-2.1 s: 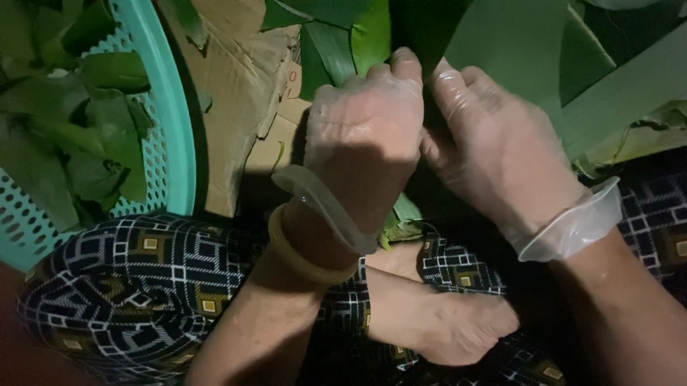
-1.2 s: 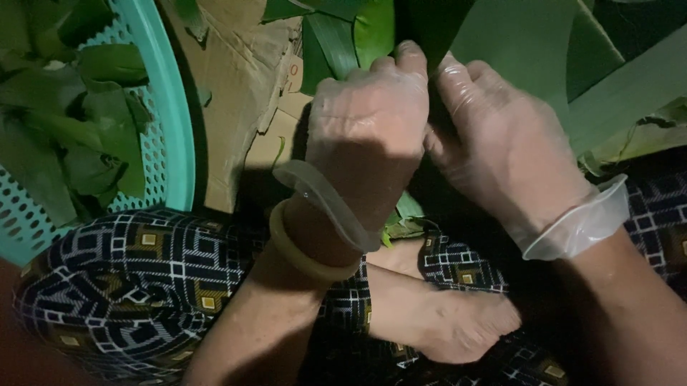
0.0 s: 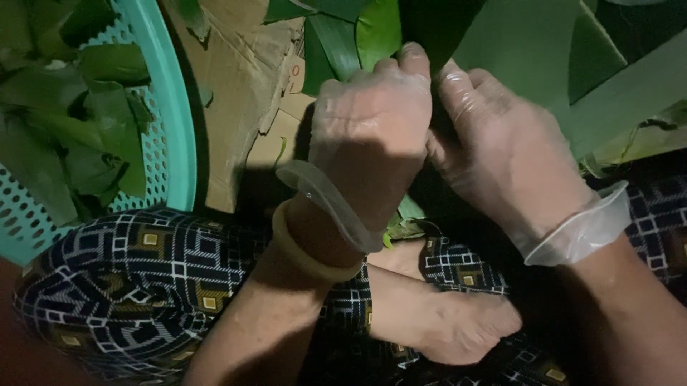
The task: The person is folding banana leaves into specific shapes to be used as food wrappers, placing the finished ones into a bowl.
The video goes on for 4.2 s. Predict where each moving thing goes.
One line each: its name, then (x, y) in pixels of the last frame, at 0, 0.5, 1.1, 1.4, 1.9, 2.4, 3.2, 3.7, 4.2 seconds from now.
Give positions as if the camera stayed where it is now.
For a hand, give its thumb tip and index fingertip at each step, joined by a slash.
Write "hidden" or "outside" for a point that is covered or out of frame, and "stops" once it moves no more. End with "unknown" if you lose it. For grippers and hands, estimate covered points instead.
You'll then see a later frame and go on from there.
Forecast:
left hand: (415, 92)/(396, 42) (406, 81)/(394, 40) (425, 100)/(395, 40) (428, 84)/(397, 53) (431, 107)/(392, 36) (431, 109)/(396, 53) (426, 101)/(395, 40) (414, 83)/(394, 36) (415, 86)/(395, 36)
right hand: (430, 128)/(433, 62) (430, 127)/(434, 64) (425, 124)/(431, 66) (408, 132)/(431, 68) (419, 128)/(428, 68) (418, 127)/(431, 70) (426, 127)/(432, 67) stops

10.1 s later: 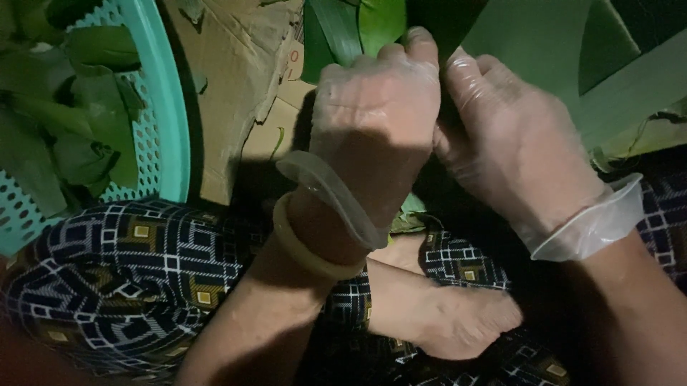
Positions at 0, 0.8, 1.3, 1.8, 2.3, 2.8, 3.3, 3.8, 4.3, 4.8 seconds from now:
layered banana leaf wrapper: (492, 35) (491, 35) (492, 35) (493, 31) (494, 28) (498, 22) (528, 8) (509, 24) (499, 41) (490, 66)
left hand: (431, 94)/(399, 20) (427, 95)/(398, 23) (426, 82)/(401, 21) (406, 60)/(398, 24) (409, 70)/(402, 34) (435, 82)/(428, 40) (429, 48)/(426, 29) (417, 49)/(432, 28) (385, 66)/(374, 29) (391, 72)/(388, 61)
right hand: (431, 117)/(442, 59) (433, 118)/(439, 61) (434, 116)/(441, 58) (435, 118)/(446, 61) (436, 122)/(448, 57) (448, 105)/(460, 33) (473, 124)/outside (450, 124)/outside (448, 112)/outside (455, 105)/outside

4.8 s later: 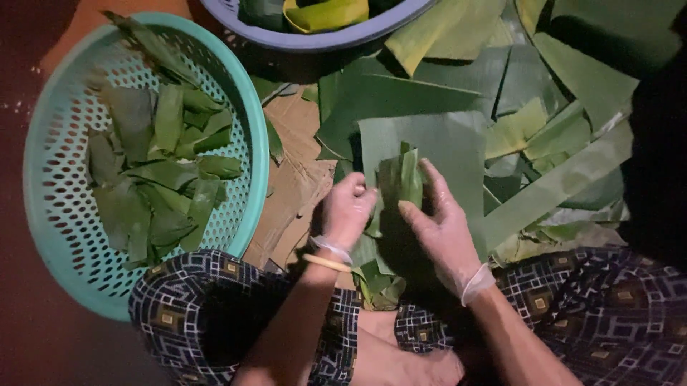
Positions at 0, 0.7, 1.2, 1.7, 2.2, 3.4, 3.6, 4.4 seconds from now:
layered banana leaf wrapper: (421, 193) (422, 196) (404, 190) (382, 192) (381, 184) (373, 181) (368, 186) (356, 188)
left hand: (371, 192)/(370, 187) (389, 216)/(391, 174) (390, 182)/(399, 170) (375, 180)/(378, 177) (372, 156)/(357, 169) (378, 156)/(375, 149) (372, 152)/(379, 155) (343, 151)/(341, 154)
right hand: (402, 207)/(422, 161) (404, 200)/(420, 179) (421, 204)/(431, 160) (395, 232)/(392, 213) (366, 220)/(388, 190) (373, 238)/(379, 204) (381, 231)/(382, 194) (382, 225)/(380, 202)

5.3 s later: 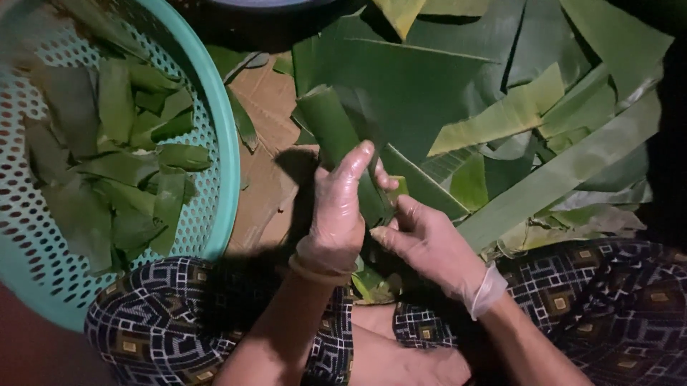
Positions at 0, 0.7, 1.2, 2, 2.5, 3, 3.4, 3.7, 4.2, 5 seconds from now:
layered banana leaf wrapper: (365, 188) (383, 177) (389, 179) (402, 193) stops
left hand: (366, 145)/(373, 166) (393, 153)/(389, 158) (406, 162)/(398, 165) (431, 201)/(428, 170) (425, 202)/(427, 170) (426, 202)/(427, 171) (425, 203)/(426, 172) (424, 202)/(425, 172) stops
right hand: (375, 237)/(386, 232) (376, 240)/(400, 231) (378, 244)/(400, 230) (390, 245)/(407, 247) (402, 248)/(408, 248) (398, 245)/(405, 246) (393, 245)/(401, 245) (395, 245)/(402, 242) (399, 245)/(412, 227) (405, 248)/(408, 224)

